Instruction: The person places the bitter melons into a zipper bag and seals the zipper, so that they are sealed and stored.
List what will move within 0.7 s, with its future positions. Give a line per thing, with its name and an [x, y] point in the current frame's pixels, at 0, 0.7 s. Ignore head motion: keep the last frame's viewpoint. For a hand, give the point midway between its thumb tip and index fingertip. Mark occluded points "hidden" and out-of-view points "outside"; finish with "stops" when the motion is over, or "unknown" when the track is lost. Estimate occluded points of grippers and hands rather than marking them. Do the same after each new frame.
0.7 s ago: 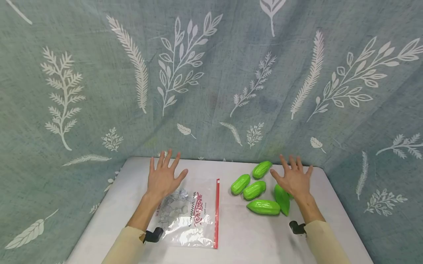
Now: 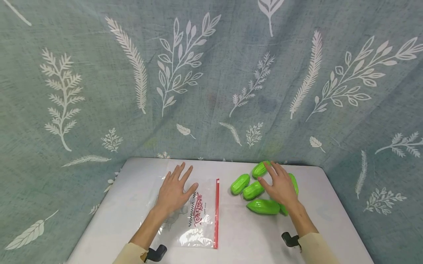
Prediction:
left hand: [183, 175] [197, 200]
right hand: [250, 170] [219, 194]

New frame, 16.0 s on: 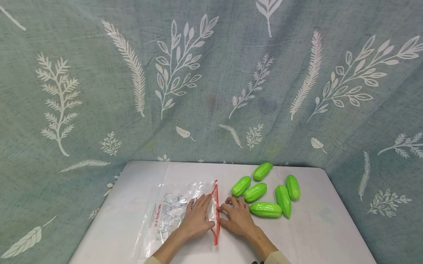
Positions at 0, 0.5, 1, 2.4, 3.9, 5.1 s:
left hand: [201, 207] [193, 196] [200, 201] [201, 200] [200, 205] [202, 204]

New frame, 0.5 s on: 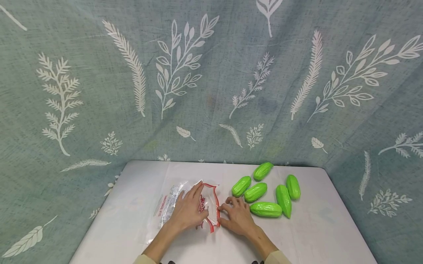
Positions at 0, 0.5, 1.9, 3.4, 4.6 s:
left hand: [193, 196] [200, 201] [202, 200] [201, 204] [203, 204]

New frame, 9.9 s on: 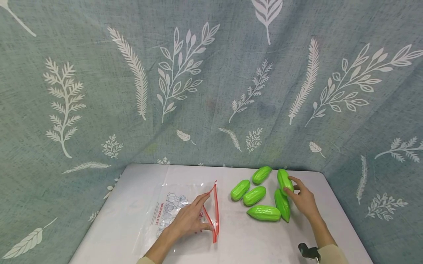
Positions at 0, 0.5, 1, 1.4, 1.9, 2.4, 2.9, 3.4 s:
green bitter melon: [286, 182] [281, 181] [275, 181] [268, 182] [258, 187] [247, 193] [240, 196] [232, 200]
right hand: [275, 181] [271, 180] [264, 181] [258, 183] [247, 188] [236, 193] [229, 195] [222, 200]

